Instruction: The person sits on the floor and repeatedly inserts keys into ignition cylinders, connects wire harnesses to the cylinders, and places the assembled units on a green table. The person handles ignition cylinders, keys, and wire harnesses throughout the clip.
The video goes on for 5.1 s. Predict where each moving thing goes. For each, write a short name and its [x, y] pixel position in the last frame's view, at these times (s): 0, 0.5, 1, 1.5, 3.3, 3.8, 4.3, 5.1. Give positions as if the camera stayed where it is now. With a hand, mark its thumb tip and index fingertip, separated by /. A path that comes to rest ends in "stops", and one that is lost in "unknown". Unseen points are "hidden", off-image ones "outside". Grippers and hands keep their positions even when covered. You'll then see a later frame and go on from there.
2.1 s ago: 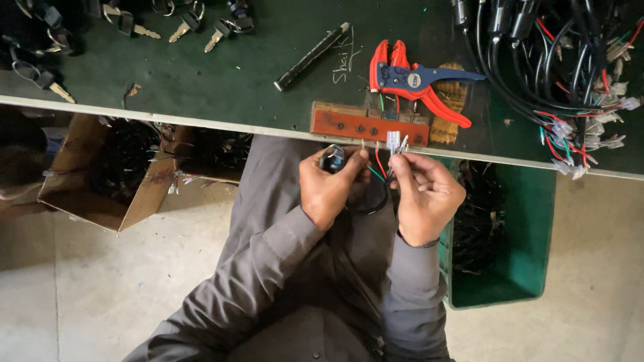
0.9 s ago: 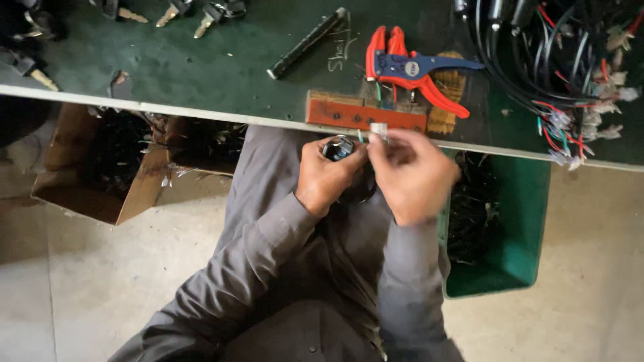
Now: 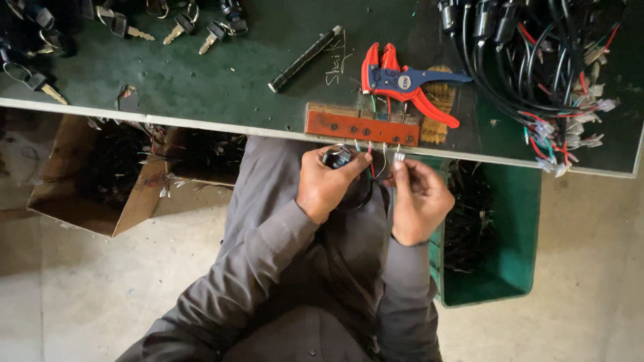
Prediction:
black ignition switch with wire harness and keys: [339, 159] [339, 154] [387, 295] [365, 224] hidden hidden hidden hidden
black ignition switch with wire harness: hidden hidden hidden hidden hidden hidden outside [329, 206]
left hand: [368, 156]/[364, 163] [365, 153]/[364, 152] [376, 296]/[410, 273] [355, 242]/[362, 224] [367, 71]/[399, 44] unknown
right hand: [400, 159]/[404, 154] [373, 165]/[371, 157] [373, 159]/[370, 157] [381, 237]/[381, 228] [642, 137]/[626, 146] [451, 169]/[446, 163] [427, 204]/[425, 193] [351, 226]/[341, 236]

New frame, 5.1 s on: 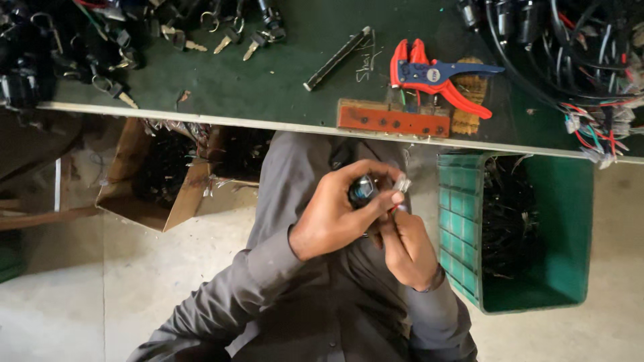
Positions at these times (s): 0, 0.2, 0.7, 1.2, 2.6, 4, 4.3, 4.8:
black ignition switch with wire harness: [362, 191] [343, 188] [352, 204] [364, 224] [360, 171] [362, 146] [370, 151] [369, 150]
left hand: [394, 202]/[396, 184] [381, 194]/[377, 182] [388, 218]/[401, 197] [404, 246]/[413, 223] [394, 173]/[394, 171] [390, 139]/[391, 143] [397, 146]/[399, 154] [396, 146]/[396, 155]
right hand: [383, 212]/[374, 224] [390, 209]/[382, 204] [406, 215]/[408, 207] [410, 221]/[408, 215] [399, 177]/[398, 178] [417, 145]/[422, 142] [414, 150]/[418, 152] [412, 143]/[417, 140]

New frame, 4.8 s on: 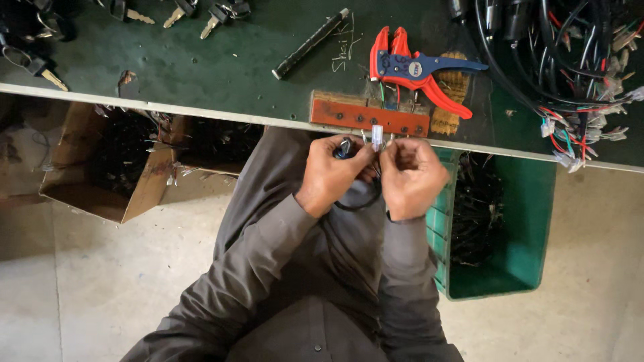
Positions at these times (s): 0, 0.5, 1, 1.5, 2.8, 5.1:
black ignition switch with wire harness: [344, 150] [343, 149] [343, 149] [356, 190] [362, 204] hidden
left hand: [373, 146]/[373, 156] [372, 143]/[372, 153] [371, 140]/[369, 149] [371, 266]/[396, 235] [365, 220]/[383, 200] unknown
right hand: [390, 144]/[395, 142] [410, 146]/[413, 147] [407, 156]/[403, 153] [375, 144]/[370, 145] [455, 217]/[448, 218] [410, 206]/[406, 196]

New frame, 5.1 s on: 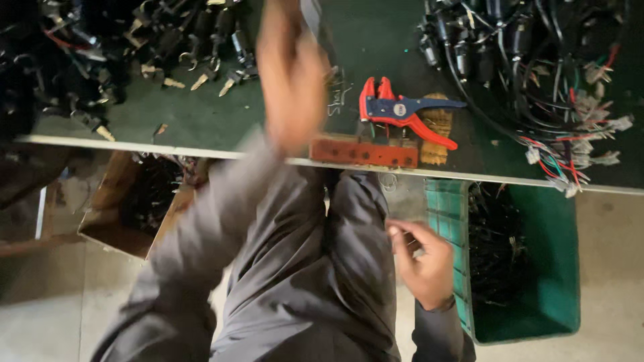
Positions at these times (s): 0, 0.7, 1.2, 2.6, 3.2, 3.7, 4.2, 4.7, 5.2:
black ignition switch with wire harness: hidden [328, 213] [313, 229] [323, 219] [325, 188] [323, 186] [333, 187] stops
right hand: [395, 230]/[391, 222] [358, 241]/[346, 237] [362, 246]/[365, 237] [358, 218]/[358, 218] [366, 180]/[373, 184] [378, 182]/[383, 176] [382, 183]/[386, 185] [371, 166]/[380, 166] [392, 178]/[394, 178]

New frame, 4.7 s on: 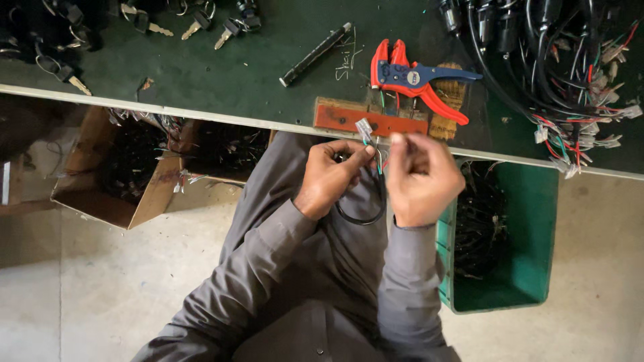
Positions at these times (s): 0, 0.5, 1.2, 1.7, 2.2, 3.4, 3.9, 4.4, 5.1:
black ignition switch with wire harness: [342, 158] [342, 157] [341, 154] [339, 152] [338, 154] [367, 213] [362, 208] [362, 208] [354, 196]
black-headed keys on a ring: hidden hidden hidden hidden hidden [403, 224] [394, 219] [395, 216] [466, 211]
left hand: [369, 149]/[371, 160] [371, 148]/[373, 158] [366, 147]/[367, 152] [365, 145]/[362, 149] [364, 147]/[365, 152] [369, 234]/[376, 208] [366, 234]/[373, 193] [372, 231]/[378, 201] [362, 214]/[374, 187]
right hand: [388, 139]/[398, 138] [406, 153]/[408, 153] [379, 158]/[370, 158] [386, 156]/[387, 153] [388, 154]/[384, 150] [395, 218]/[392, 217] [390, 228]/[393, 211] [384, 229]/[388, 203] [446, 205]/[456, 197]

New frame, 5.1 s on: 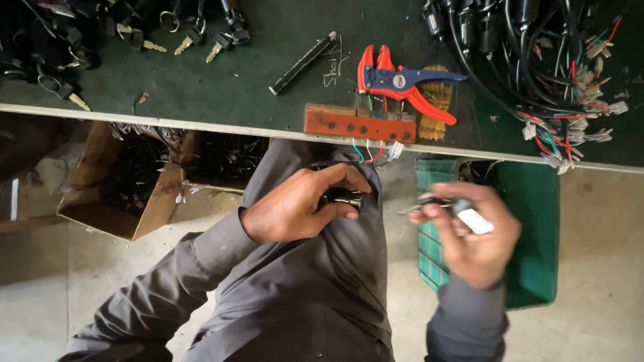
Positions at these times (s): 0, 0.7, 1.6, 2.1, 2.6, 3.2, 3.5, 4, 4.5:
black ignition switch with wire harness: [344, 198] [359, 217] [361, 212] [458, 210] hidden hidden hidden hidden hidden
black-headed keys on a ring: [453, 208] [416, 227] [412, 226] hidden hidden hidden hidden hidden hidden
black ignition switch with wire harness and keys: hidden hidden hidden hidden hidden [327, 159] [333, 228] [339, 179] [323, 180]
left hand: [352, 215]/[363, 189] [361, 232]/[372, 201] [362, 231]/[373, 205] [342, 239]/[330, 188] [297, 21]/outside [342, 182]/[342, 133] [333, 248]/[339, 207] [360, 195]/[358, 172] [356, 190]/[355, 184]
right hand: [434, 204]/[442, 195] [401, 212]/[408, 210] [391, 220]/[399, 213] [507, 243]/[496, 240] [558, 74]/[560, 53] [419, 208]/[420, 180] [501, 203]/[464, 171] [358, 214]/[351, 232] [375, 208]/[368, 201]

